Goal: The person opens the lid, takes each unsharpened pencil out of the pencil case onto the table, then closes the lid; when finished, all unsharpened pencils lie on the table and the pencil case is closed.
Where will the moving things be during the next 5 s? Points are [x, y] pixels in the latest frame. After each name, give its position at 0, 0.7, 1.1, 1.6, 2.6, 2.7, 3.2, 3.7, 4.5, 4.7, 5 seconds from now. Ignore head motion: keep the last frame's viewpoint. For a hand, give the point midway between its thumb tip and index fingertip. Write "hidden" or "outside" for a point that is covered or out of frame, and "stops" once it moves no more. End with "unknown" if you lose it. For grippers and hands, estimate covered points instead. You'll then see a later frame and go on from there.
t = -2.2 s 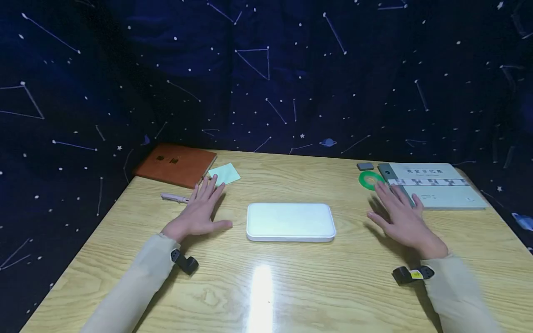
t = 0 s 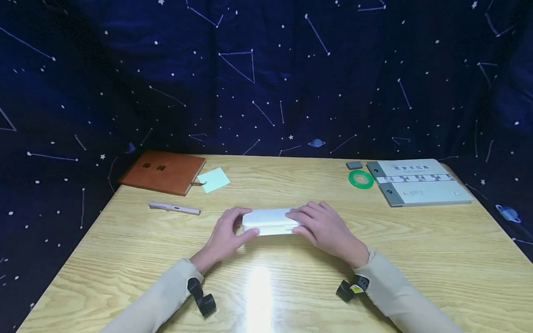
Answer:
green pencil: hidden hidden hidden [286, 221] [286, 221] [286, 221] [286, 221] [286, 221] [287, 216] [292, 215] [334, 212]
right hand: [294, 220] [293, 219] [295, 218] [298, 188] [294, 168] [297, 169] [302, 212] [296, 223] [296, 215] [305, 214] [342, 214]

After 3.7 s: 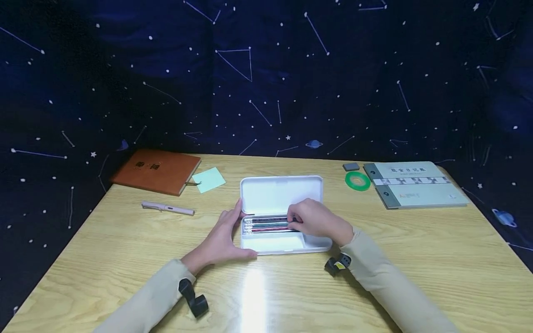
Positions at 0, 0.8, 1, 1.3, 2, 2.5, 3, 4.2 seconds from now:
green pencil: [282, 223] [283, 218] [288, 217] [332, 215] [373, 223] [369, 219] stops
dark blue pencil: [283, 219] [283, 219] [283, 219] [283, 219] [283, 219] [283, 219] [283, 219] [300, 217]
right hand: [293, 225] [293, 217] [302, 216] [339, 216] [378, 221] [349, 215] [305, 218] [308, 219]

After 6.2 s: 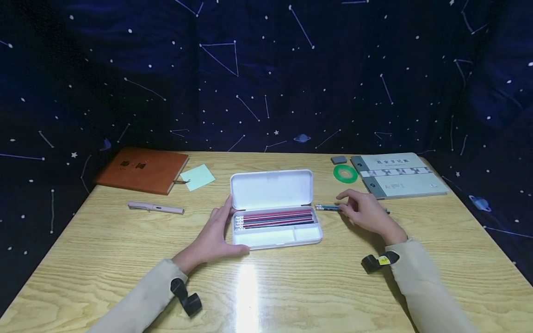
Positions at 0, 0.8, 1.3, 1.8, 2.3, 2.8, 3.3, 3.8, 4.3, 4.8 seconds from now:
red pencil: [273, 215] [273, 215] [272, 216] [273, 217] [271, 217] [273, 217] [293, 209] [351, 216] stops
right hand: [343, 203] [277, 216] [274, 218] [275, 220] [274, 219] [274, 220] [297, 211] [351, 218] [353, 212] [333, 206]

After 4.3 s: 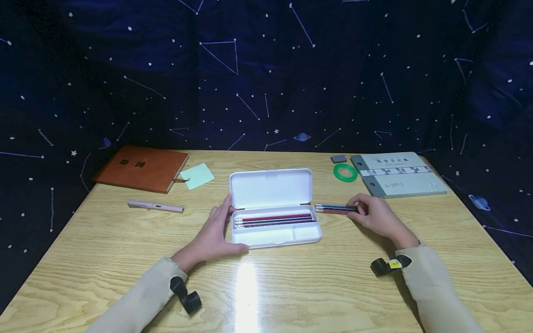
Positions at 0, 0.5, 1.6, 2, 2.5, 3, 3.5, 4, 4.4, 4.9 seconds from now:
red pencil: [272, 217] [272, 217] [274, 217] [280, 210] [335, 212] [359, 226] [355, 216] stops
right hand: [353, 211] [333, 205] [283, 219] [290, 213] [344, 214] [366, 225] [364, 217] [355, 213] [325, 208] [296, 214]

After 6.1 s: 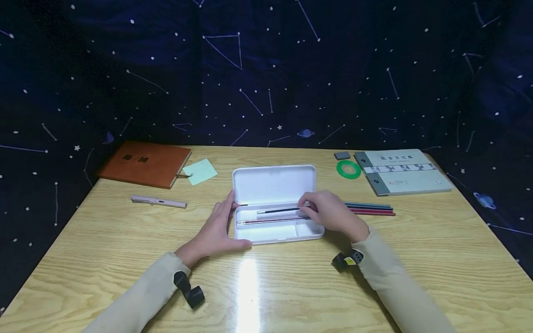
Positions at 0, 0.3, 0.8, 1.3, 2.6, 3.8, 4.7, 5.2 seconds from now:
dark blue pencil: [295, 209] [327, 213] [359, 220] [359, 216] stops
red pencil: [277, 220] [277, 220] [277, 220] [277, 220] [277, 220] [289, 214] [364, 225] [360, 218]
right hand: [305, 209] [336, 215] [369, 220] [370, 211] [294, 216] [303, 214] [378, 225] [370, 216]

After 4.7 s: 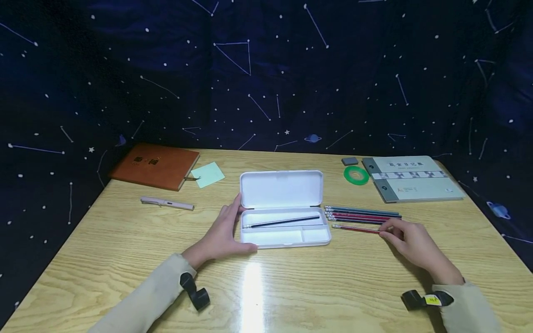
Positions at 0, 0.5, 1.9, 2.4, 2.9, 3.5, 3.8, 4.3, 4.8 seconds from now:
dark blue pencil: [281, 221] [281, 221] [281, 221] [287, 214] [346, 222] [368, 234] [367, 229] stops
right hand: [385, 232] [377, 223] [294, 220] [303, 214] [360, 224] [380, 234] [380, 227] [361, 218] [308, 224]

